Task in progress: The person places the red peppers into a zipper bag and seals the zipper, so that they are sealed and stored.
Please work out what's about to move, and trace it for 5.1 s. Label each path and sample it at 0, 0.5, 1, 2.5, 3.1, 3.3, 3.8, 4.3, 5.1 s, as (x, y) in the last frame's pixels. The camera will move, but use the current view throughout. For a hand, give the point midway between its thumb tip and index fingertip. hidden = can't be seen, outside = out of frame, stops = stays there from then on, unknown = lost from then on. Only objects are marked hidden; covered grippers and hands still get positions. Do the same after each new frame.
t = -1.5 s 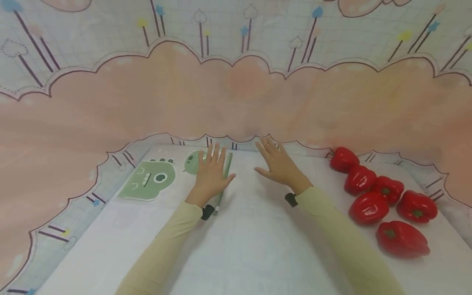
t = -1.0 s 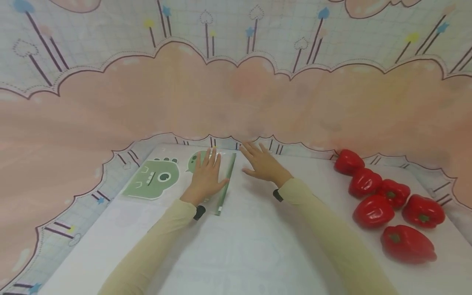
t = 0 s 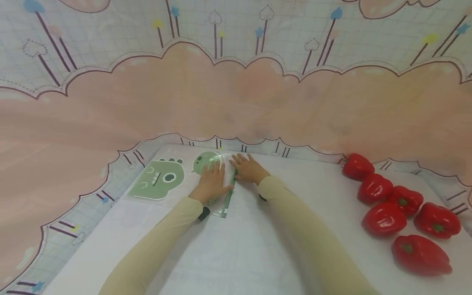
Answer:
clear zipper bag with green dinosaur print: (187, 178) (188, 178) (188, 178) (195, 182) (195, 197) (197, 198) (200, 193) (207, 189) (202, 198)
left hand: (223, 175) (222, 177) (222, 175) (222, 175) (231, 184) (231, 183) (230, 174) (235, 169) (228, 185)
right hand: (227, 169) (224, 169) (222, 163) (235, 154) (237, 154) (240, 154) (242, 151) (250, 152) (241, 151)

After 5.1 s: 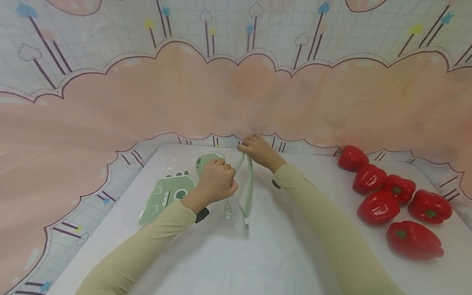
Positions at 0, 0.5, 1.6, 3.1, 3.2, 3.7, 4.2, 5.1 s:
left hand: (224, 181) (226, 181) (227, 171) stops
right hand: (237, 148) (233, 148) (247, 173) (286, 163) (296, 164) (346, 172) (368, 190) (387, 209)

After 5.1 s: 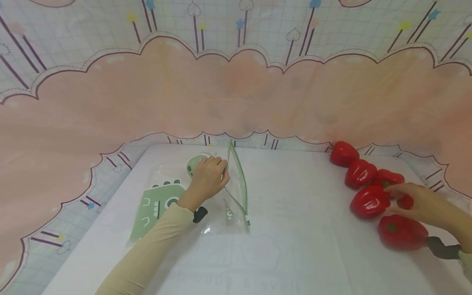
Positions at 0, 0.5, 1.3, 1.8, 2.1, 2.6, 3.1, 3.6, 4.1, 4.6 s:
red bell pepper: (403, 233) (403, 233) (400, 228) (394, 222) (397, 224) (398, 224) (388, 215) (384, 213) (382, 212) (376, 212)
red bell pepper: (369, 202) (369, 202) (369, 202) (365, 197) (366, 198) (367, 199) (358, 193) (354, 191) stops
right hand: (379, 204) (385, 216) (383, 222) (375, 216) (379, 216) (394, 222) (384, 213) (381, 213) (382, 213) (375, 213)

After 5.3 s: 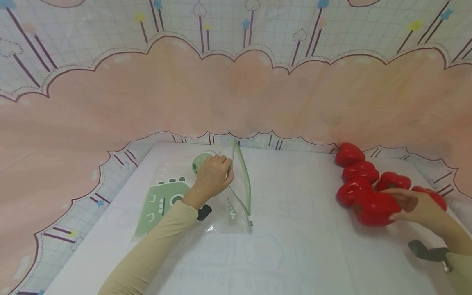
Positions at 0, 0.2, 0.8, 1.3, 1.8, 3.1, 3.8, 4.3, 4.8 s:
clear zipper bag with green dinosaur print: (195, 195) (195, 195) (195, 194) (195, 193) (196, 193) (200, 189) stops
red bell pepper: (376, 200) (374, 196) (333, 170) (295, 164) (267, 167) (247, 179) (242, 177) (241, 180) (241, 182)

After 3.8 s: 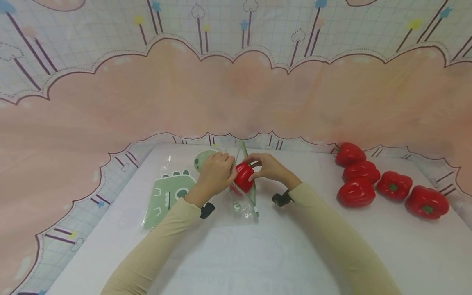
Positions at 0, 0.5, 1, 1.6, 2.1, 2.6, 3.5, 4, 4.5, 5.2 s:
right hand: (240, 171) (242, 170) (248, 169) (283, 160) (333, 166) (362, 179) (362, 186) (363, 191) (360, 192) (357, 192)

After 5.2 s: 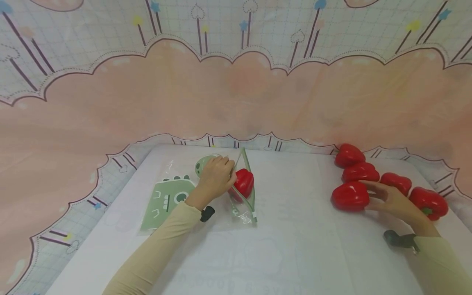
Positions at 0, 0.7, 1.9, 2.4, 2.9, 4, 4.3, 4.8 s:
red bell pepper: (350, 197) (347, 196) (297, 179) (275, 179) (265, 183) (251, 175) (248, 177) (244, 181)
right hand: (357, 194) (353, 193) (302, 176) (279, 176) (268, 179) (256, 172) (251, 175) (245, 178)

